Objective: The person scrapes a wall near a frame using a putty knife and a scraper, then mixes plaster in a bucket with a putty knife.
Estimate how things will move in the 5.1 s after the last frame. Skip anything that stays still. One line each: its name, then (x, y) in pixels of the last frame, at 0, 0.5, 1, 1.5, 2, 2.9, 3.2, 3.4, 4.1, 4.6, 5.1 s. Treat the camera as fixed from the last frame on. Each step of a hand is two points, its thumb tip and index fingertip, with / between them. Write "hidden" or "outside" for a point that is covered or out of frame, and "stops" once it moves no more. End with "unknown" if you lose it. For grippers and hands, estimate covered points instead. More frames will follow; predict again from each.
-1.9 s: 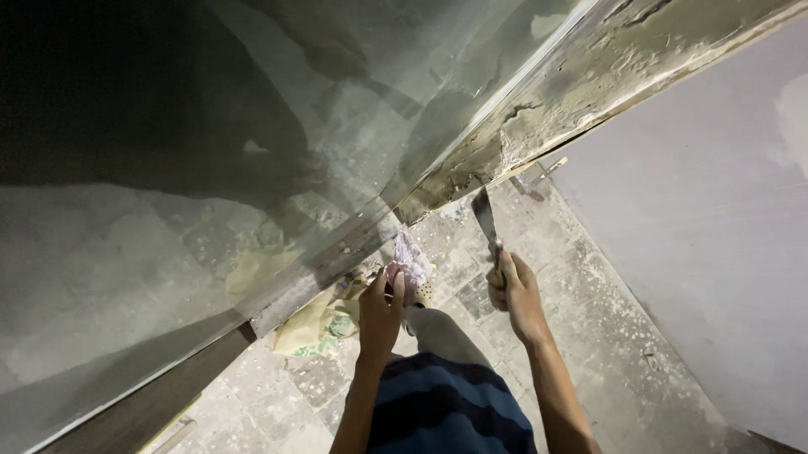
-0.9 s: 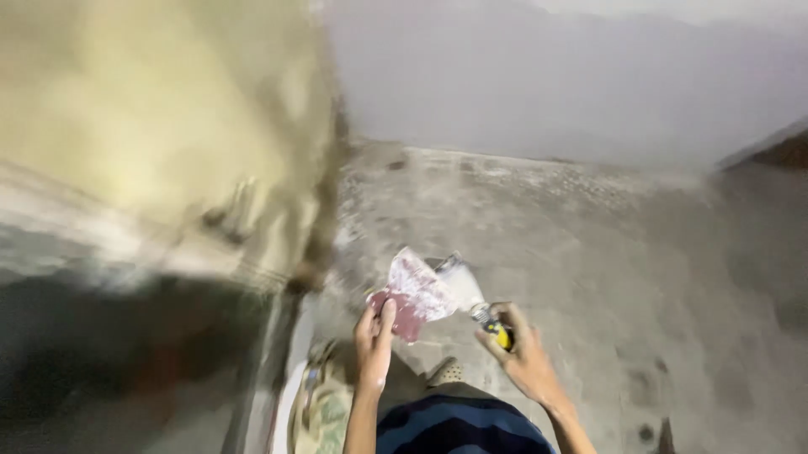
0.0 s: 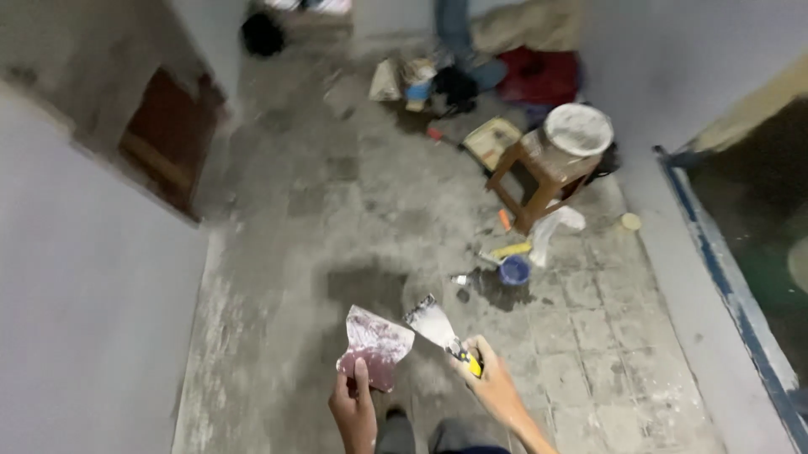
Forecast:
putty knife with yellow and black handle: (446, 338) (500, 234) (564, 135) (576, 120) (582, 117) (561, 111) (563, 104) (567, 105) (566, 123) stops
plaster-stained red flat scraper: (374, 347) (444, 182) (527, 67) (565, 52) (581, 89) (578, 109) stops
white plaster bucket: (576, 135) (576, 135) (576, 135) (576, 135) (569, 128) (562, 152) stops
left hand: (358, 361)/(360, 356) (434, 179)/(433, 184) (519, 61)/(515, 71) (565, 44)/(560, 52) (581, 86)/(582, 85) (574, 105)/(575, 102) stops
right hand: (450, 357)/(462, 349) (496, 253)/(504, 251) (554, 137)/(563, 149) (569, 118)/(569, 128) (578, 112)/(585, 120) (564, 111)/(562, 118) (568, 105)/(565, 111) (570, 105)/(569, 110) (567, 122)/(567, 127) (569, 117)/(568, 122) (567, 124)/(569, 128)

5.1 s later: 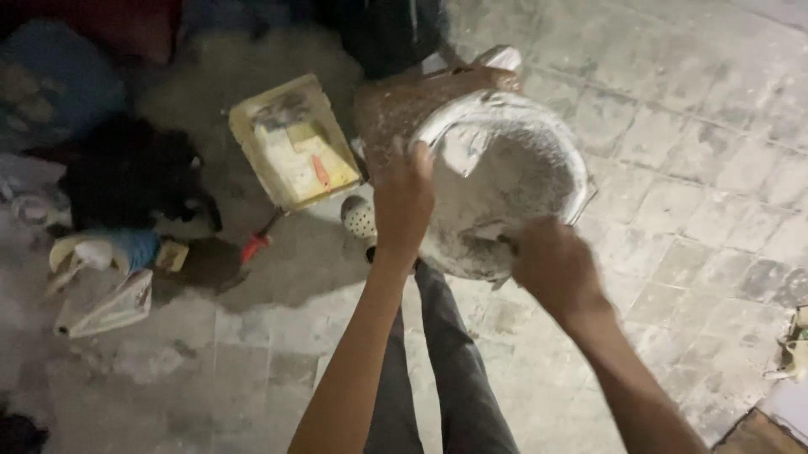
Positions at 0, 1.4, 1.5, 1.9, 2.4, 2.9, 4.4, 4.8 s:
putty knife with yellow and black handle: (496, 236) (498, 226) (515, 226) (492, 230) (488, 229) (465, 226) (457, 217) (494, 238)
right hand: (507, 242)/(517, 241) (513, 238)/(517, 236) (528, 245)/(535, 248) (499, 239)/(504, 239) (507, 238)/(508, 239) (488, 244)/(489, 234) (469, 242)/(471, 231) (512, 262)/(519, 251)

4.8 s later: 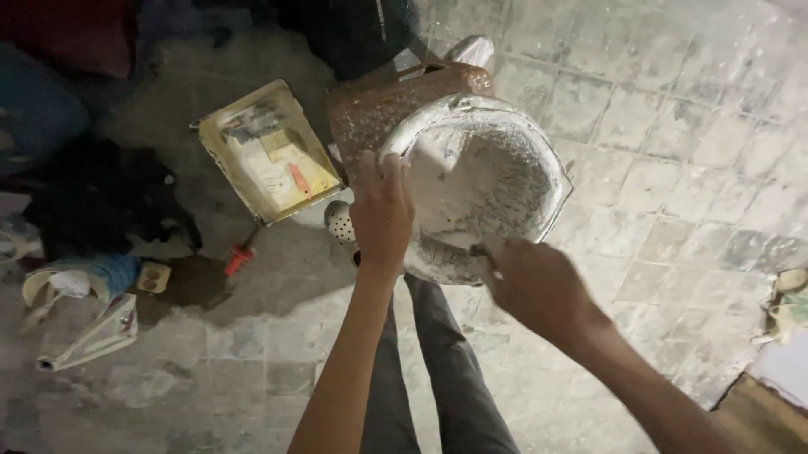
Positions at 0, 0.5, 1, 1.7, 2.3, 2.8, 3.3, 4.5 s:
putty knife with yellow and black handle: (470, 246) (525, 227) (505, 199) (508, 192) (533, 190) (519, 195) (524, 190) (478, 181)
plaster-stained red flat scraper: (433, 154) (423, 180) (419, 173) (417, 181) (417, 190) hidden hidden hidden
right hand: (489, 269)/(496, 256) (544, 228)/(563, 239) (543, 200)/(548, 211) (523, 207)/(534, 198) (527, 189)/(521, 173) (518, 201)/(510, 171) (532, 202)/(516, 163) (489, 215)/(467, 181)

